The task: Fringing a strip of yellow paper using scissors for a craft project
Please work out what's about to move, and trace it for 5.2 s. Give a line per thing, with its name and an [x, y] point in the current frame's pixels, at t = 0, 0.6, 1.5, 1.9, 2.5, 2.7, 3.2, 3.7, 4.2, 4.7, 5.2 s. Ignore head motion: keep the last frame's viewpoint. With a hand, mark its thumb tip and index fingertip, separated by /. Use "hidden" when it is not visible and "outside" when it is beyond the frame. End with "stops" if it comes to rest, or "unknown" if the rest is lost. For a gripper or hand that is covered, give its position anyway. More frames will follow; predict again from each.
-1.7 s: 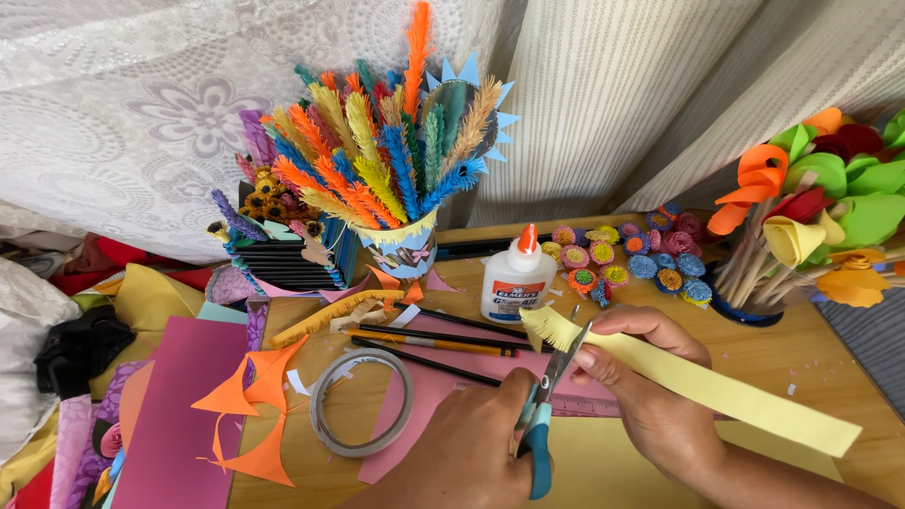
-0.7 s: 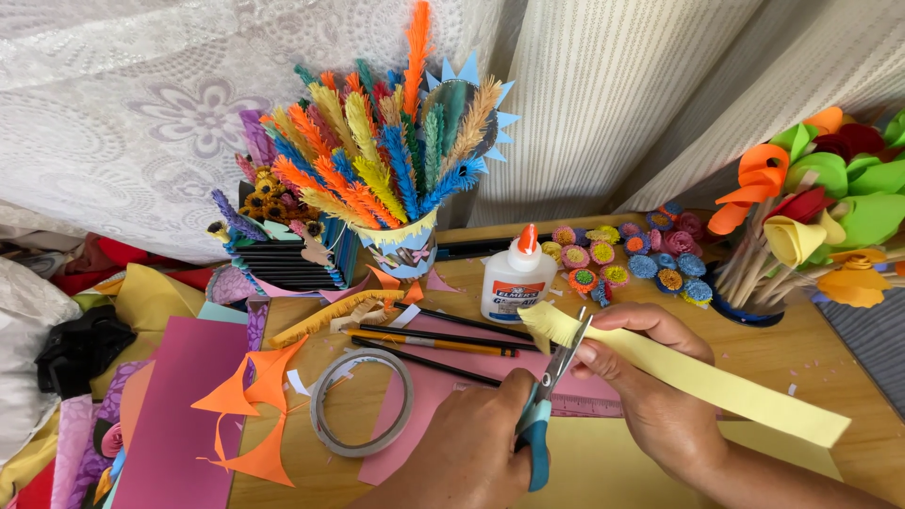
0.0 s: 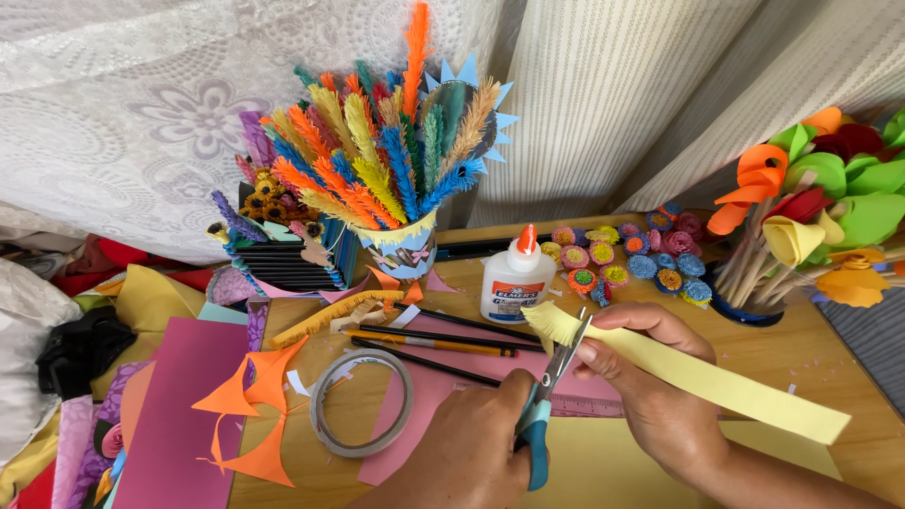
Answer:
teal-handled scissors: [543, 389] [544, 391] [543, 387] [544, 387] [525, 407] [509, 396] [483, 358] [485, 342] [464, 328] [533, 403] [538, 423]
yellow fringed paper strip: [660, 362] [655, 360] [659, 362] [658, 362] [662, 315] [653, 290] [653, 302] [630, 360] [650, 329] [676, 329] [680, 312]
left hand: [513, 448]/[517, 421] [527, 452]/[526, 427] [515, 445]/[519, 418] [517, 446]/[520, 418] [486, 464]/[494, 407] [462, 457]/[487, 380] [493, 409]/[495, 349] [525, 402]/[515, 354] [495, 377]/[485, 330] [510, 458]/[502, 401] [475, 435]/[485, 409]
right hand: [584, 350]/[596, 327] [582, 350]/[594, 327] [582, 350]/[596, 326] [584, 352]/[597, 328] [609, 315]/[613, 281] [618, 296]/[615, 279] [624, 313]/[619, 306] [560, 377]/[560, 366] [595, 333]/[593, 319] [623, 324]/[624, 302] [644, 308]/[643, 304]

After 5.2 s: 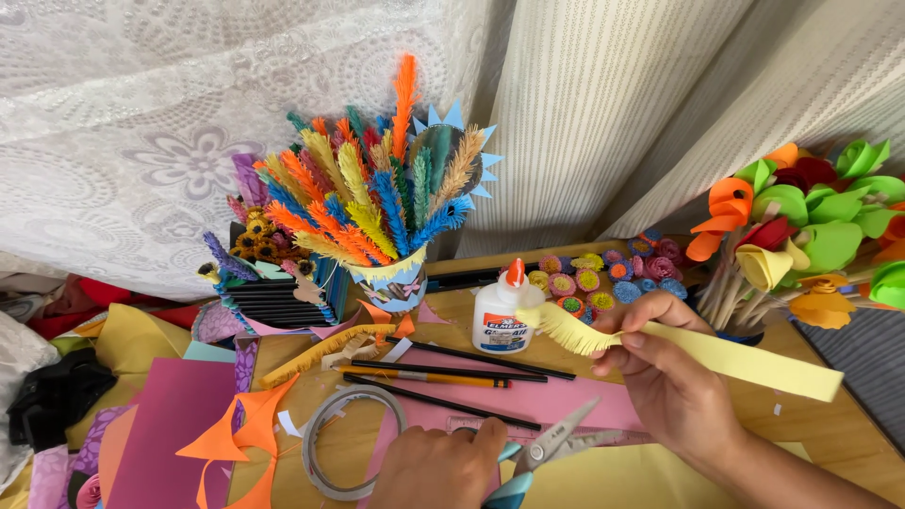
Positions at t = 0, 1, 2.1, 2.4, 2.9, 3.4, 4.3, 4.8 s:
teal-handled scissors: [533, 455] [518, 486] [507, 493] stops
yellow fringed paper strip: [665, 339] [645, 379] [626, 442] [624, 416] [631, 402] [633, 324] [633, 330] [646, 338]
left hand: [470, 470]/[479, 443] [477, 482]/[469, 477] [464, 378]/[473, 388] [416, 369]/[429, 388] [401, 378]/[421, 393] [443, 361]/[438, 340] [404, 342]/[410, 319] [421, 355]/[414, 320]
right hand: [630, 336]/[629, 332] [639, 372]/[625, 370] [643, 459]/[604, 446] [629, 430]/[609, 425] [632, 404]/[615, 408] [625, 336]/[628, 323] [626, 332]/[612, 315] [621, 342]/[614, 322]

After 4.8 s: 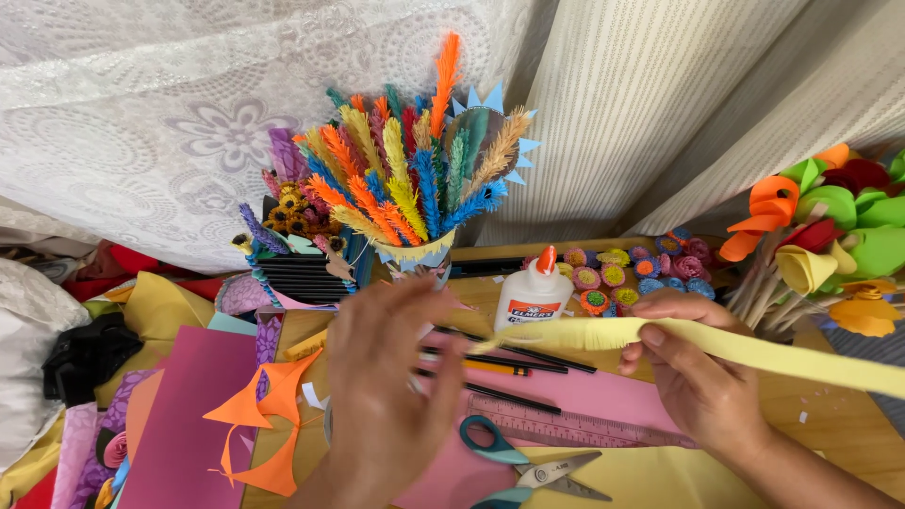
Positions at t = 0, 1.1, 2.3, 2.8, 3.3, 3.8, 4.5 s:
teal-handled scissors: [534, 475] [531, 473] [562, 417] stops
yellow fringed paper strip: [679, 335] [697, 348] [676, 379] [667, 383] stops
left hand: [456, 336]/[451, 300] [503, 495]/[490, 466] [548, 497]/[548, 406] [564, 490]/[551, 404] [559, 490]/[551, 402] [567, 491]/[558, 395] [557, 491]/[558, 395]
right hand: [652, 338]/[646, 317] [655, 346]/[648, 325] [625, 379]/[631, 351] [614, 387]/[619, 365] [611, 386]/[613, 371] [605, 393]/[611, 379] [616, 393]/[614, 368]

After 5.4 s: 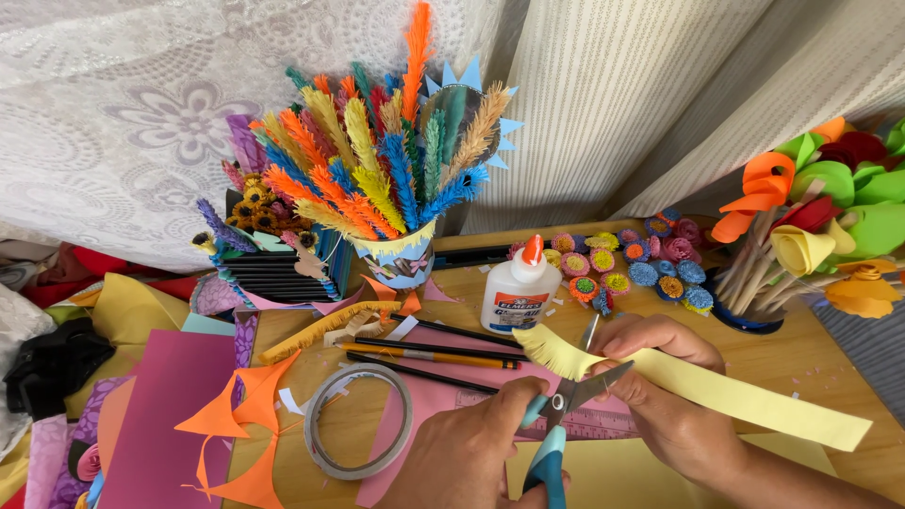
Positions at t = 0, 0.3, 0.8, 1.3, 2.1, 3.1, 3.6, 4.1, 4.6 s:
yellow fringed paper strip: [662, 370] [659, 375] [651, 378] [652, 376] [657, 370] [652, 372] [652, 374] [643, 378] [643, 381]
right hand: [609, 380]/[614, 356] [602, 382]/[607, 363] [592, 384]/[598, 368] [597, 383]/[601, 365] [605, 377]/[606, 356] [601, 379]/[605, 362] [598, 381]/[604, 364] [592, 385]/[594, 369] [586, 386]/[589, 366]

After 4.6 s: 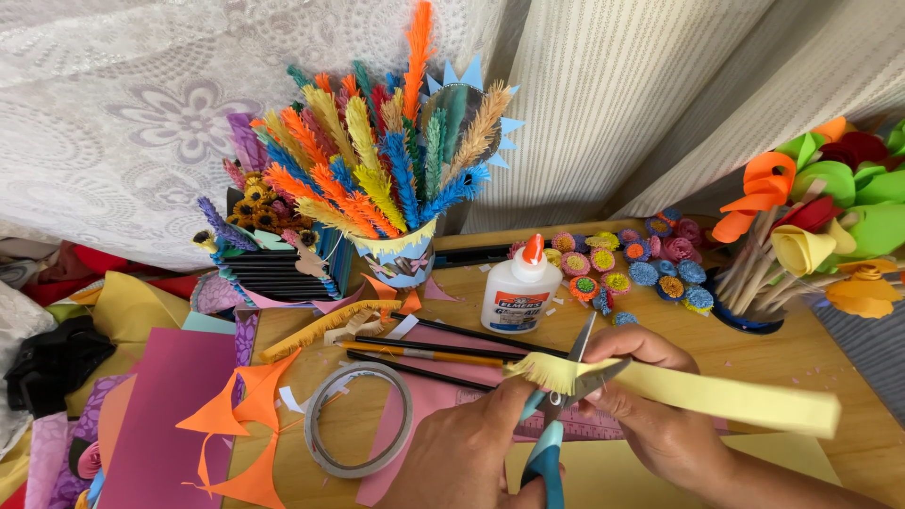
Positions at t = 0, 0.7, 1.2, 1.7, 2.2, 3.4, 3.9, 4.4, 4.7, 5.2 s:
yellow fringed paper strip: [643, 380] [644, 367] [646, 357] [649, 365] stops
left hand: [548, 481]/[543, 381] [546, 487]/[551, 381] [542, 484]/[535, 384] [559, 491]/[546, 398] [563, 490]/[553, 400] [550, 487]/[550, 412] [547, 489]/[550, 410] [548, 496]/[550, 416] [547, 486]/[552, 410] [551, 492]/[556, 419]
right hand: [586, 385]/[590, 366] [602, 373]/[603, 361] [611, 355]/[609, 337] [609, 370]/[611, 346] [602, 375]/[611, 352] stops

